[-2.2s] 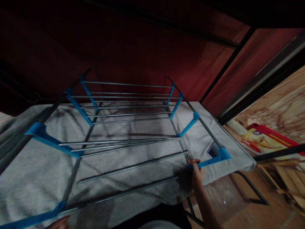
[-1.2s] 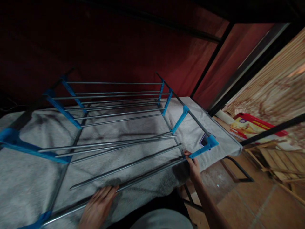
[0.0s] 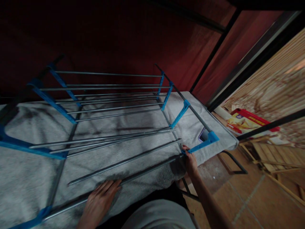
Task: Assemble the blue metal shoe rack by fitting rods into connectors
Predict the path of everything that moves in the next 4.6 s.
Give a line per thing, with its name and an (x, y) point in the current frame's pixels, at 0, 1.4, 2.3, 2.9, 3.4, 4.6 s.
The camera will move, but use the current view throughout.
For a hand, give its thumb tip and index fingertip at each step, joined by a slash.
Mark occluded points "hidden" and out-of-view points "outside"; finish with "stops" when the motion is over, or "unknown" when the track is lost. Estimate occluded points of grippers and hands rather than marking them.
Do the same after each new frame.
metal shoe rack frame with blue connectors: (119, 121) (119, 120) (119, 120) (120, 120) (126, 122) (127, 126)
gray metal rod: (109, 138) (109, 138) (112, 137) (120, 125) (135, 124) (142, 143)
left hand: (118, 191)/(121, 182) (119, 188)/(122, 182) (141, 136)/(145, 132) (148, 121)/(148, 119) (150, 123)/(150, 121) (146, 145)/(148, 141)
right hand: (187, 151)/(184, 149) (186, 153)/(183, 150) (176, 141)/(178, 136) (181, 118)/(186, 109) (180, 113)/(183, 108) (180, 114)/(183, 109)

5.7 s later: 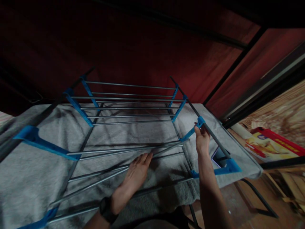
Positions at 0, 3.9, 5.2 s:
gray metal rod: (126, 169) (132, 132) (125, 130)
left hand: (142, 165)/(152, 154) (147, 135)/(153, 129) (145, 133)/(154, 127)
right hand: (196, 127)/(195, 123) (193, 131)/(196, 129) (194, 128)/(195, 125)

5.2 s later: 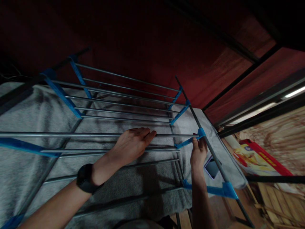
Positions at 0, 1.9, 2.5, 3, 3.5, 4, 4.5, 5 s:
metal shoe rack frame with blue connectors: (129, 126) hidden (129, 136) (132, 135) (130, 132) (129, 131) (131, 132) (128, 132)
left hand: (145, 140)/(155, 134) (32, 175)/(20, 169) (55, 168)/(60, 159) (61, 174)/(62, 163) (108, 163)/(120, 149) (123, 153)/(133, 146) stops

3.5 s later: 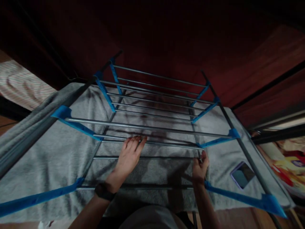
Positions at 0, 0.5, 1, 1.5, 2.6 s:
left hand: (137, 150)/(146, 140) (149, 144)/(157, 139) (150, 144)/(157, 138) (149, 143)/(156, 138) (148, 143)/(156, 138)
right hand: (195, 158)/(203, 152) (204, 148)/(207, 143) (208, 144)/(211, 141) (207, 145)/(207, 141) (203, 147)/(206, 144)

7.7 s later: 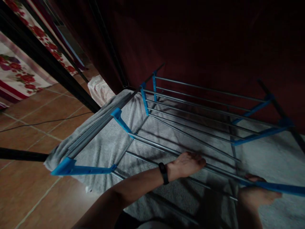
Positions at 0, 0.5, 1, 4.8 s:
left hand: (197, 164)/(201, 164) (198, 163)/(200, 163) (196, 162)/(201, 161) (131, 142)/(133, 141)

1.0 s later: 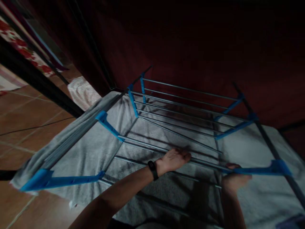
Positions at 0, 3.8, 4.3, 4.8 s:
left hand: (184, 159)/(189, 157) (120, 146)/(122, 145) (121, 146)/(123, 142) (110, 179)/(115, 170)

